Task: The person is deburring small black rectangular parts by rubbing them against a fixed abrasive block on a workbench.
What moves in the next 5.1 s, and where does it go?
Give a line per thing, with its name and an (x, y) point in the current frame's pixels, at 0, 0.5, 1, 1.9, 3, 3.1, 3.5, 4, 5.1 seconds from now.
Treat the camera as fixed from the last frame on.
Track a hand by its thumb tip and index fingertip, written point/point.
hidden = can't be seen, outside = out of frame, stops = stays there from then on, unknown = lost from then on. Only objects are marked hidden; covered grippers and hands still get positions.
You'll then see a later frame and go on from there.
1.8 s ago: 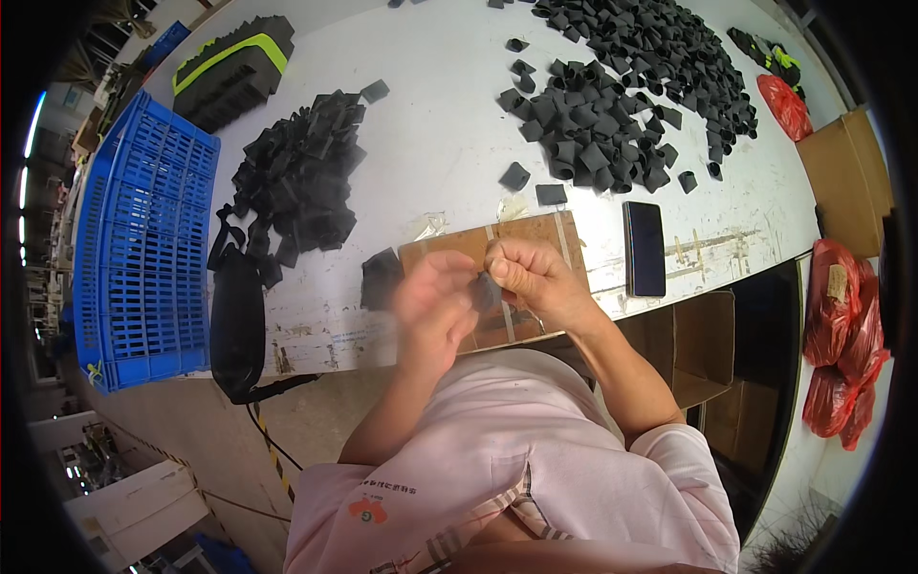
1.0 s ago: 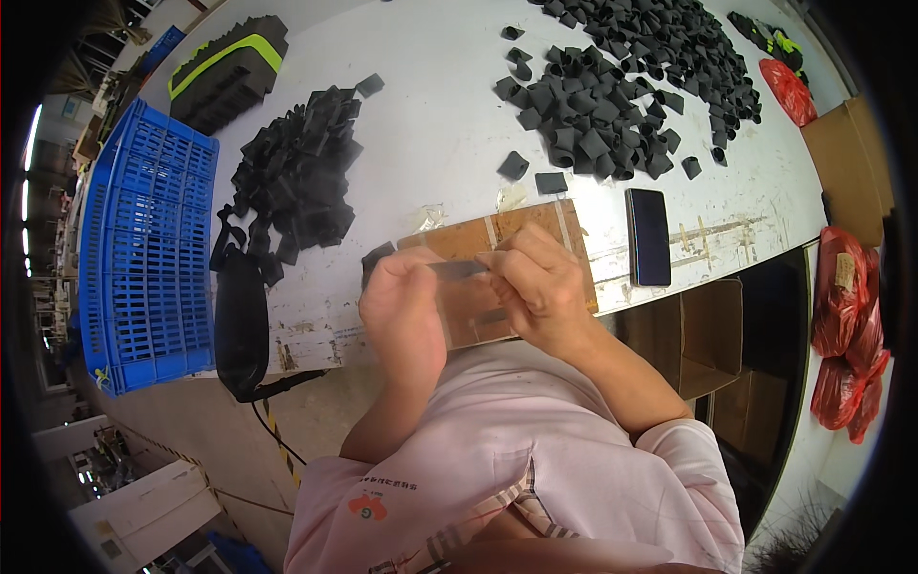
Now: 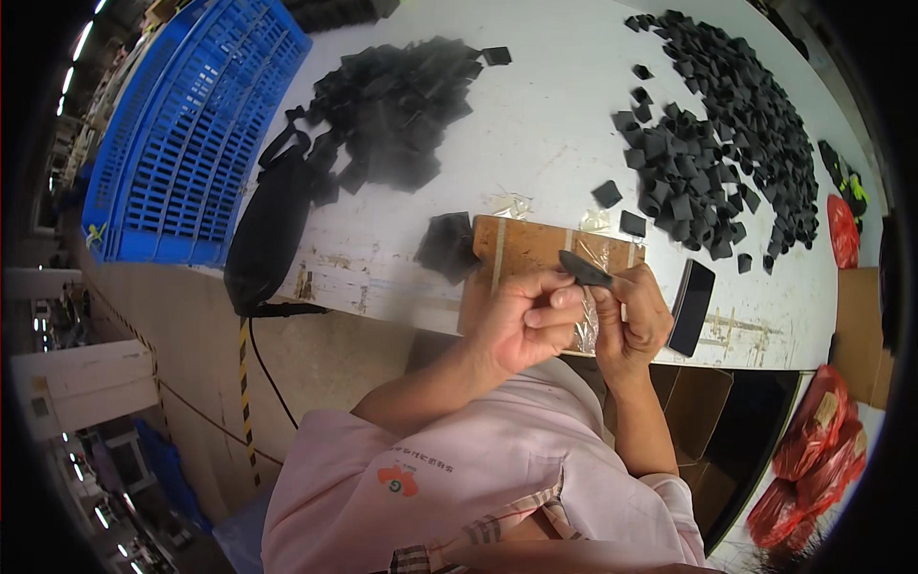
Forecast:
small black fabric sleeve: hidden (446, 247) (556, 316) (574, 300) (578, 284) (580, 293) (579, 285) (571, 267) (589, 275)
left hand: (562, 275)/(566, 273) (440, 261)/(436, 243) (535, 324)/(544, 293) (561, 308)/(562, 302) (551, 274)/(571, 248) (553, 279)/(571, 256) (561, 274)/(563, 236) (544, 242)/(548, 240) (588, 277)/(581, 264)
right hand: (596, 285)/(602, 282) (580, 297)/(577, 282) (568, 303)/(551, 306) (574, 315)/(585, 304) (600, 265)/(593, 287) (604, 274)/(590, 294) (594, 269)/(589, 290) (578, 297)/(611, 271) (592, 291)/(603, 276)

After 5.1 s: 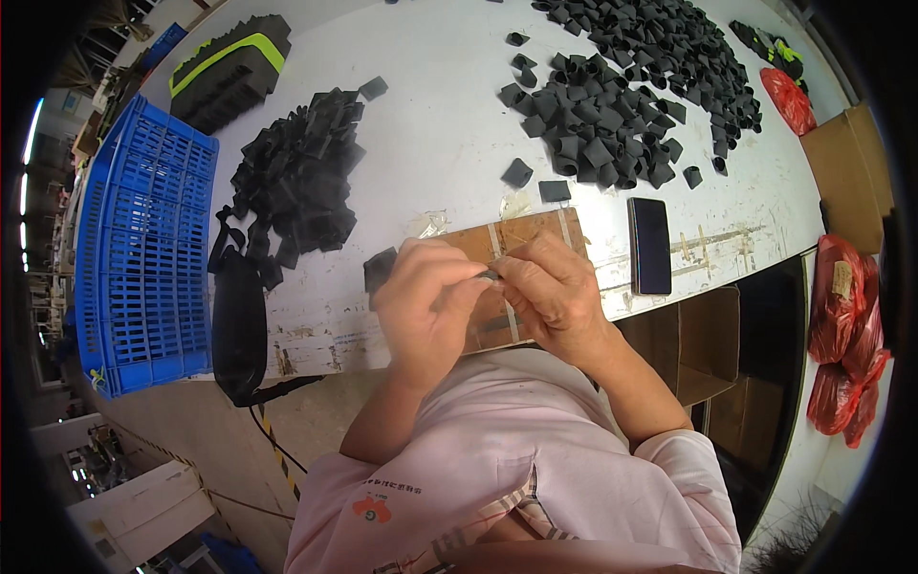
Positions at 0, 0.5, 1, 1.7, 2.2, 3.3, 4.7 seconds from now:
small black fabric sleeve: (488, 273) (537, 278) (516, 300) hidden hidden hidden hidden
small black fabric sleeve: hidden hidden hidden hidden (390, 267) (510, 317) (487, 283)
left hand: (486, 276)/(473, 266) (487, 329)/(462, 279) (504, 322)/(498, 319) (402, 299)/(396, 291) (378, 264)/(373, 261) (497, 323)/(498, 319) (464, 274)/(451, 235)
right hand: (503, 284)/(502, 268) (558, 284)/(544, 304) (513, 334)/(531, 318) (632, 167)/(626, 158) (498, 321)/(495, 316) (512, 304)/(519, 288) (511, 272)/(527, 254)

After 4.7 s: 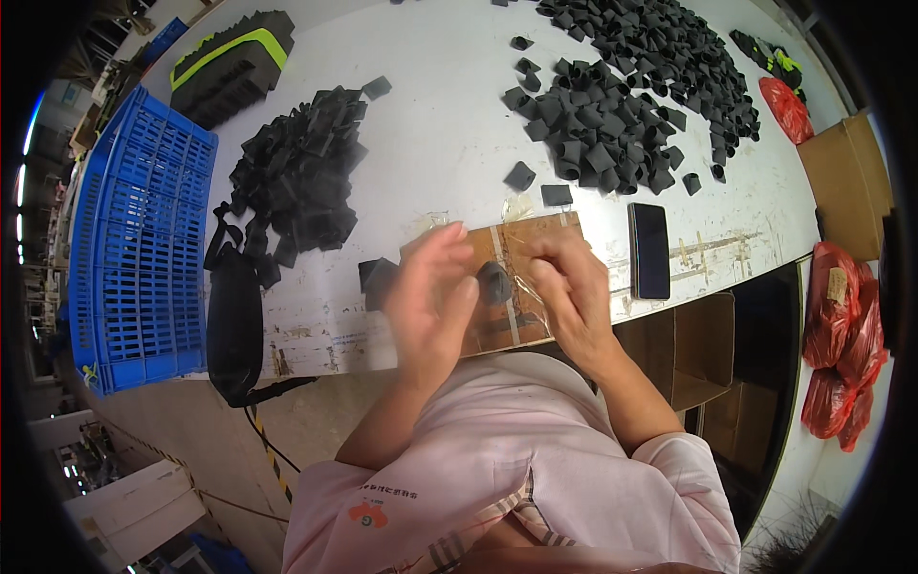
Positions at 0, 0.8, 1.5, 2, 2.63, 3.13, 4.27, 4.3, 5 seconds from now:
small black fabric sleeve: (493, 283) (472, 272) (483, 276) hidden hidden hidden hidden hidden hidden
small black fabric sleeve: hidden hidden hidden (385, 273) (469, 318) (488, 324) (494, 317) (494, 313) (498, 282)
left hand: (471, 273)/(458, 233) (434, 263)/(440, 256) (482, 278)/(490, 271) (376, 274)/(364, 263) (446, 325)/(441, 314) (464, 324)/(467, 322) (471, 311)/(463, 277) (474, 310)/(465, 269) (486, 274)/(481, 235)
right hand: (519, 272)/(534, 254) (490, 295)/(503, 262) (506, 288)/(510, 273) (604, 189)/(580, 196) (478, 301)/(467, 309) (492, 307)/(485, 310) (508, 303)/(510, 315) (511, 299)/(513, 314) (518, 269)/(531, 259)

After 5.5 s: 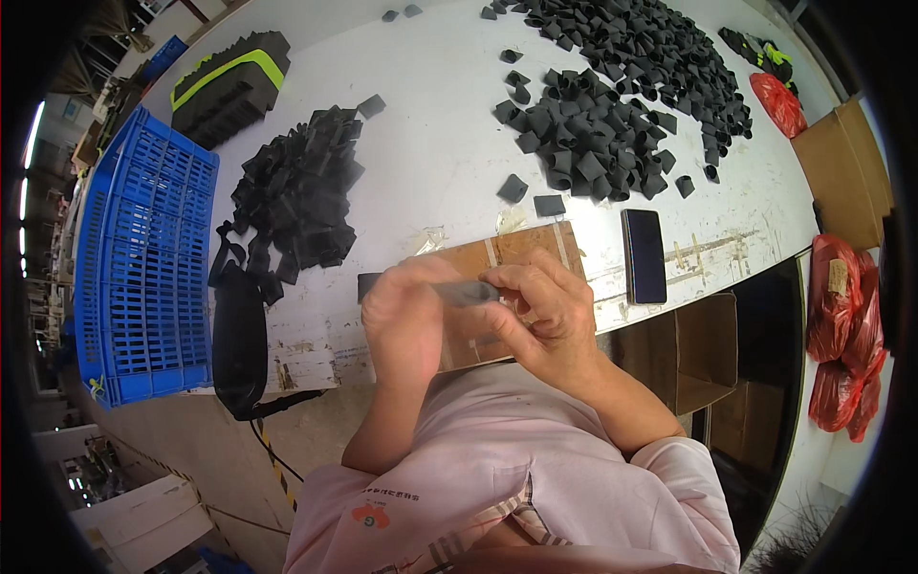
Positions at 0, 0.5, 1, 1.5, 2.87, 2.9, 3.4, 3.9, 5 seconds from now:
small black fabric sleeve: (465, 293) (478, 293) (471, 289) (493, 285) (528, 305) (527, 306) (617, 171) hidden hidden
small black fabric sleeve: (369, 286) (369, 286) (369, 286) (369, 286) (369, 286) (369, 286) (369, 286) (378, 283) (488, 328)
left hand: (431, 293)/(437, 285) (447, 308)/(450, 292) (449, 289)/(449, 284) (483, 291)/(483, 278) (512, 327)/(508, 323) (513, 328)/(509, 325) (386, 301)/(375, 290) (361, 283)/(359, 280) (473, 333)/(474, 329)
right hand: (480, 317)/(496, 286) (491, 297)/(497, 282) (490, 298)/(495, 285) (493, 299)/(499, 286) (527, 338)/(537, 318) (526, 339)/(534, 320) (636, 180)/(633, 162) (484, 343)/(487, 333) (490, 322)/(491, 326)

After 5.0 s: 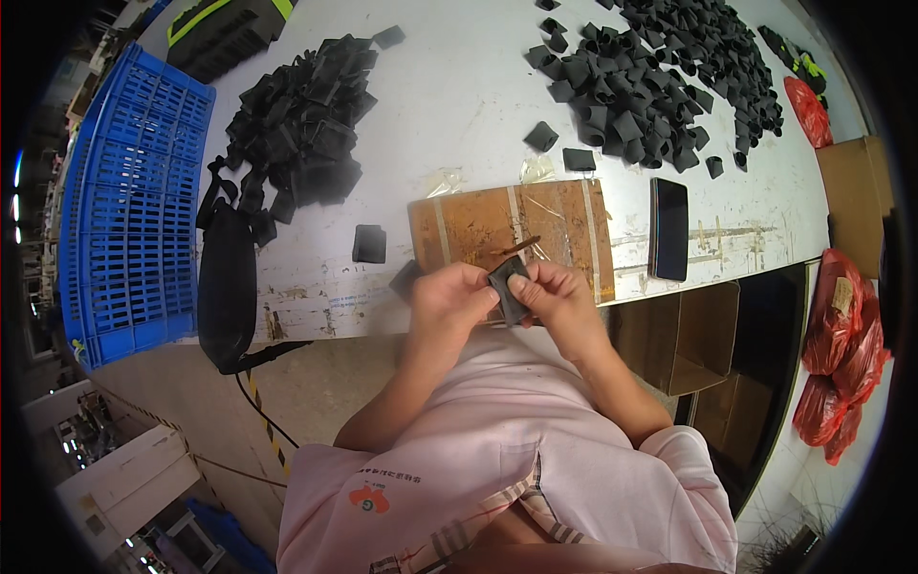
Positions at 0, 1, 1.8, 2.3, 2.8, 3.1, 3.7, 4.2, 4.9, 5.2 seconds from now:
small black fabric sleeve: (511, 288) (529, 268) (524, 255) (519, 254) (504, 246) (505, 251) (523, 244) (600, 240) (533, 274) (657, 148)
left hand: (494, 292)/(495, 287) (487, 255)/(495, 230) (496, 261)/(492, 234) (498, 262)/(488, 213) (458, 229)/(469, 223) (463, 244)/(472, 240) (506, 242)/(514, 233) (472, 282)/(441, 215) (526, 296)/(519, 294) (386, 248)/(363, 234)
right hand: (514, 282)/(512, 286) (552, 248)/(551, 277) (537, 219)/(535, 250) (527, 228)/(529, 247) (516, 273)/(543, 234) (537, 255)/(542, 240) (534, 258)/(541, 247) (618, 253)/(600, 280) (549, 300)/(560, 293) (680, 166)/(675, 165)

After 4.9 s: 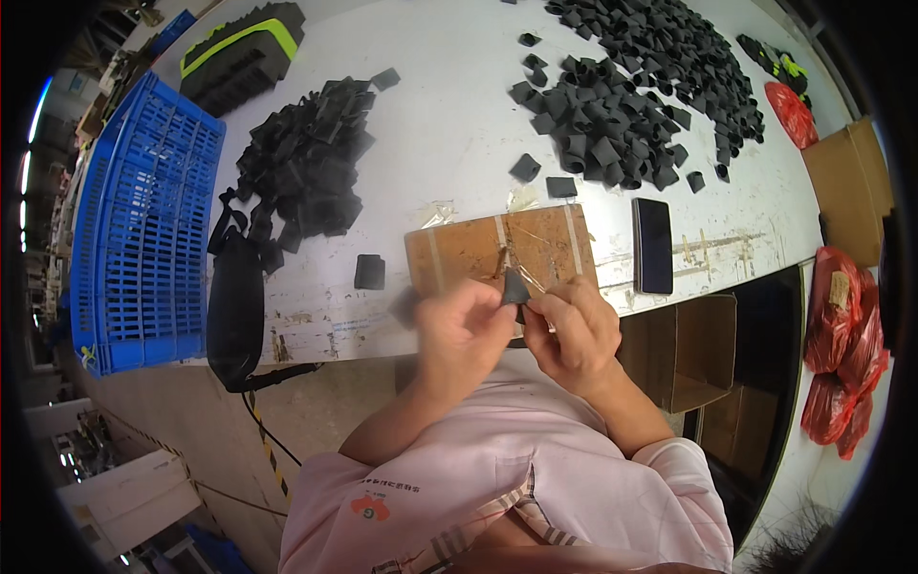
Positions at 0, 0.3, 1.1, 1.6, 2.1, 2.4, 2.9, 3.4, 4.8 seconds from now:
small black fabric sleeve: (514, 287) (628, 166) hidden hidden hidden hidden hidden hidden hidden
small black fabric sleeve: (370, 271) (372, 266) (500, 306) (493, 294) (503, 297) (505, 294) (499, 266) (502, 266) (496, 254)
left hand: (509, 308)/(503, 306) (385, 273)/(364, 259) (462, 308)/(466, 290) (487, 312)/(483, 312) (493, 300)/(487, 287) (488, 287)/(485, 270) (471, 267)/(483, 244) (471, 270)/(477, 243) (479, 254)/(473, 251)
right hand: (530, 311)/(537, 302) (650, 180)/(646, 180) (515, 286)/(503, 294) (512, 305)/(530, 286) (522, 287)/(524, 279) (521, 285)/(518, 302) (514, 234)/(515, 266) (505, 238)/(512, 268) (509, 264)/(520, 260)

